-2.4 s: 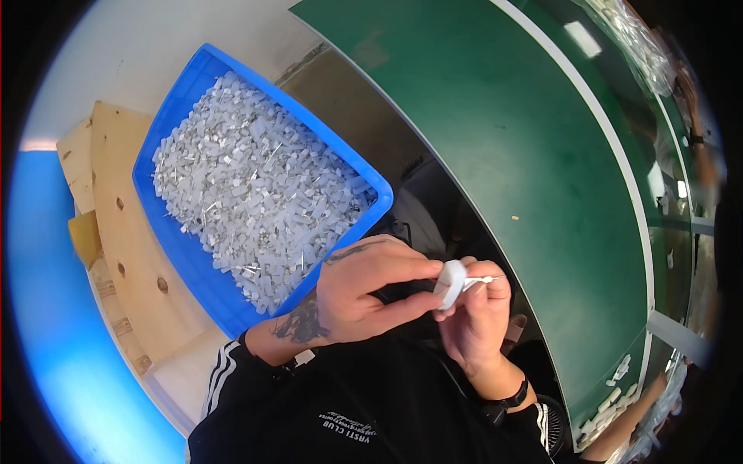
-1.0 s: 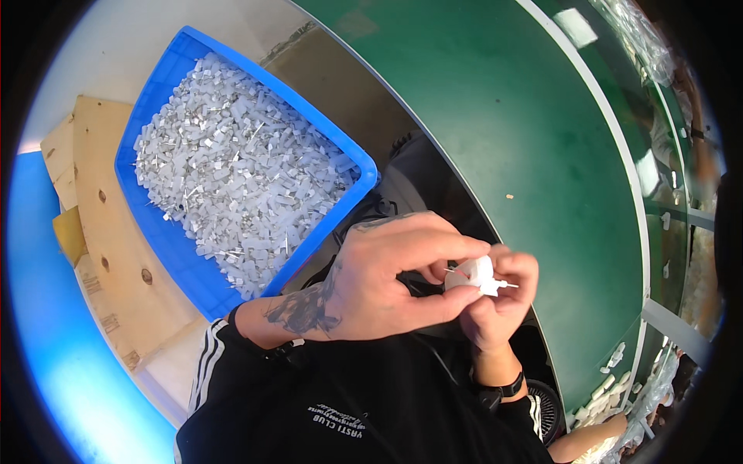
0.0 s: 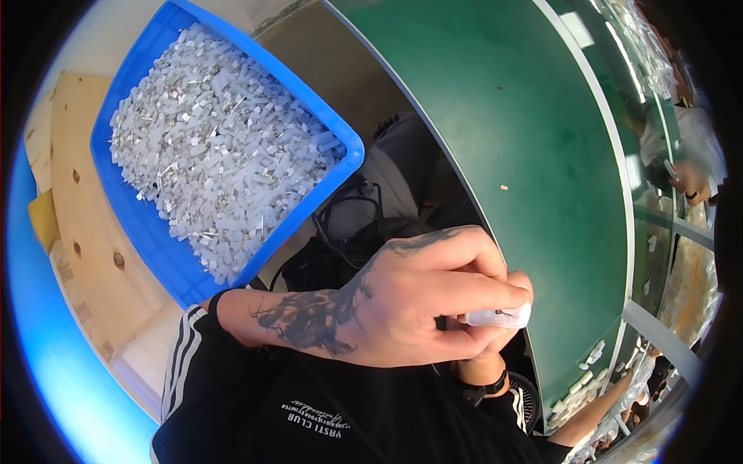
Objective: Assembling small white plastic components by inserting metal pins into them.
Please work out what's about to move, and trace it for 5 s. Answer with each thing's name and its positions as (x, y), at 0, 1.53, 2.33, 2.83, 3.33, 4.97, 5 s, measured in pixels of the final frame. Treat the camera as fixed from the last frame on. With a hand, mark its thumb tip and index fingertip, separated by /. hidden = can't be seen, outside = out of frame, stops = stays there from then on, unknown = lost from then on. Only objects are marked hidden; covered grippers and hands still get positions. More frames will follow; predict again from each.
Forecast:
metal pin with wires and white tab: hidden hidden (405, 265) (446, 352) (433, 379) (506, 259) (506, 258)
left hand: (486, 317)/(519, 295) (173, 186)/(163, 181) (396, 280)/(388, 262) (419, 353)/(446, 335) (417, 384)/(431, 375) (232, 166)/(227, 157) (230, 166)/(225, 157)
right hand: (474, 304)/(480, 294) (641, 228)/(636, 208) (364, 303)/(405, 253) (432, 346)/(442, 345) (421, 366)/(430, 367) (506, 261)/(508, 258) (506, 261)/(508, 257)

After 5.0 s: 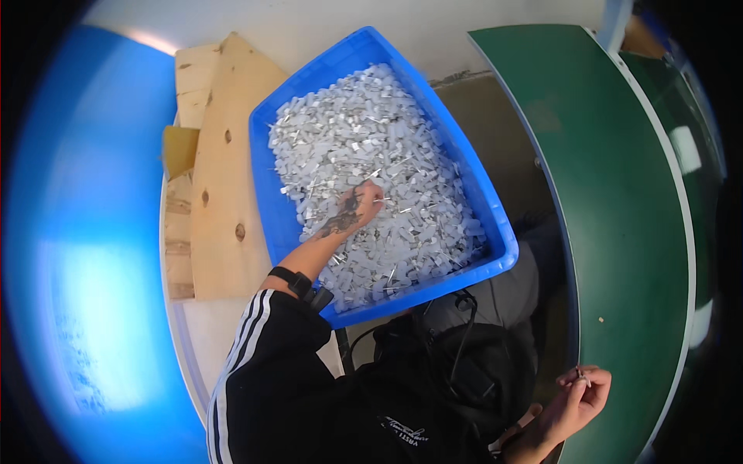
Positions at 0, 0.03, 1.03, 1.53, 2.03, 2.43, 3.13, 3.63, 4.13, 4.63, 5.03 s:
metal pin with wires and white tab: (582, 376) (582, 375) (566, 353) (592, 383) (597, 372) (578, 376) (567, 378) (563, 379) (562, 388) (554, 397) (554, 399)
white plastic cap: hidden hidden (567, 328) (591, 343) (576, 367) (569, 348) (554, 354) (553, 361) (557, 371) (548, 381) (547, 383)
left hand: (381, 209)/(379, 199) (380, 208)/(379, 199) (551, 338)/(582, 312) (579, 342)/(618, 322) (553, 381)/(586, 354) (567, 365)/(576, 329) (539, 368)/(571, 343) (539, 372)/(570, 350) (546, 383)/(572, 361) (536, 391)/(563, 371) (531, 395)/(560, 374)
right hand: (582, 377)/(583, 376) (582, 377)/(583, 375) (568, 354)/(559, 348) (595, 385)/(587, 375) (598, 374)/(593, 368) (576, 373)/(590, 376) (561, 385)/(582, 383) (557, 386)/(577, 383) (558, 387)/(576, 389) (550, 399)/(568, 397) (549, 398)/(566, 398)

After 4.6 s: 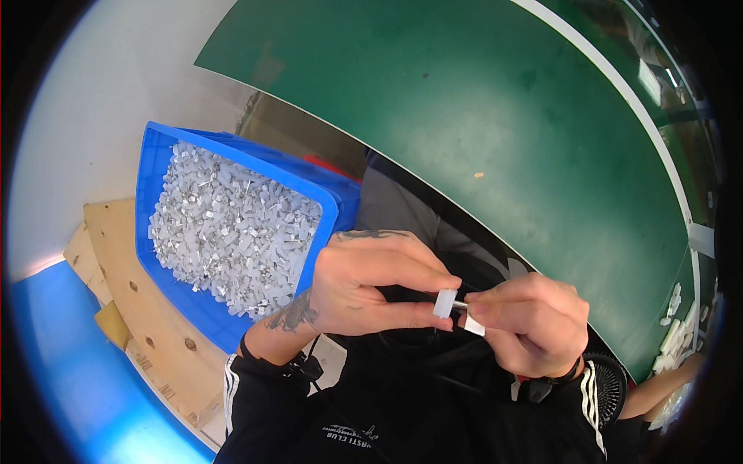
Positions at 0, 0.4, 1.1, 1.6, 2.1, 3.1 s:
metal pin with wires and white tab: (468, 313) (471, 315) (520, 325) (508, 308) (495, 291) (488, 314)
white plastic cap: (445, 302) (449, 302) (485, 318) (497, 315) (465, 277) (468, 293)
left hand: (443, 318)/(451, 280) (445, 324)/(454, 283) (479, 344)/(492, 291) (492, 333)/(501, 274) (457, 301)/(465, 256) (461, 317)/(469, 275)
right hand: (470, 315)/(482, 306) (470, 313)/(481, 307) (483, 319)/(500, 307) (498, 308)/(507, 294) (488, 285)/(498, 268) (482, 307)/(489, 291)

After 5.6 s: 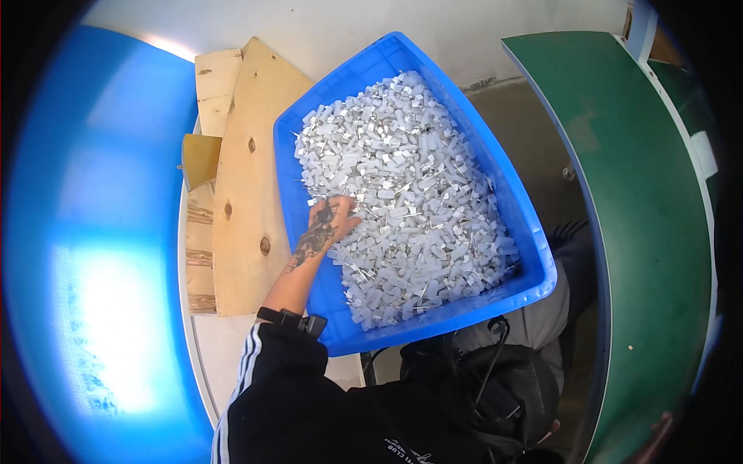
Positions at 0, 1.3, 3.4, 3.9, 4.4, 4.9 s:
white plastic cap with wired metal pin: hidden hidden hidden (473, 270) (573, 392) (581, 414)
left hand: (356, 216)/(348, 206) (567, 402)/(587, 401) (344, 236)/(349, 228) (467, 283)/(469, 266) (563, 399)/(572, 384) (580, 413)/(602, 391)

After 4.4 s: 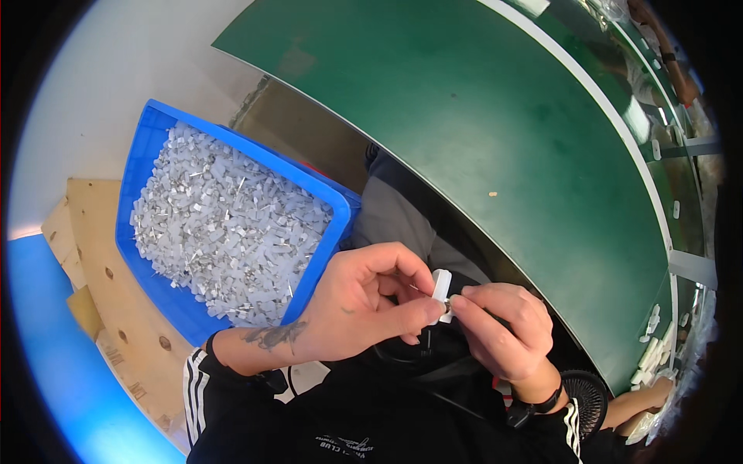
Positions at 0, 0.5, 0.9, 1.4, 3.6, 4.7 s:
white plastic cap with wired metal pin: (442, 293) (479, 306) (500, 306) (494, 316) hidden hidden
left hand: (430, 310)/(429, 288) (468, 311)/(468, 274) (480, 327)/(492, 304) (491, 331)/(502, 297) (215, 286)/(212, 280) (376, 314)/(335, 237)
right hand: (464, 316)/(463, 297) (479, 312)/(485, 300) (492, 311)/(497, 299) (487, 320)/(492, 309) (610, 258)/(625, 219) (426, 265)/(422, 244)

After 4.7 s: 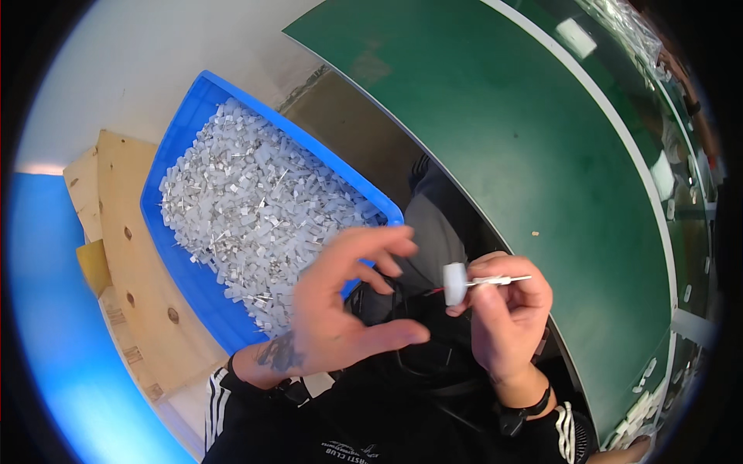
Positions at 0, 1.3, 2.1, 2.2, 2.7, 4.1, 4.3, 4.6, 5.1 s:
white plastic cap with wired metal pin: (464, 283) (507, 304) (519, 320) (518, 321) (510, 329) hidden hidden hidden hidden
left hand: (424, 327)/(404, 250) (478, 334)/(498, 322) (508, 328)/(521, 303) (508, 329)/(520, 304) (504, 348)/(519, 308) (220, 279)/(214, 275) (220, 270)/(219, 272) (207, 274)/(200, 269) (418, 301)/(419, 286)
right hand: (476, 288)/(476, 270) (503, 318)/(498, 303) (508, 328)/(506, 310) (509, 329)/(507, 314) (504, 331)/(503, 316) unknown

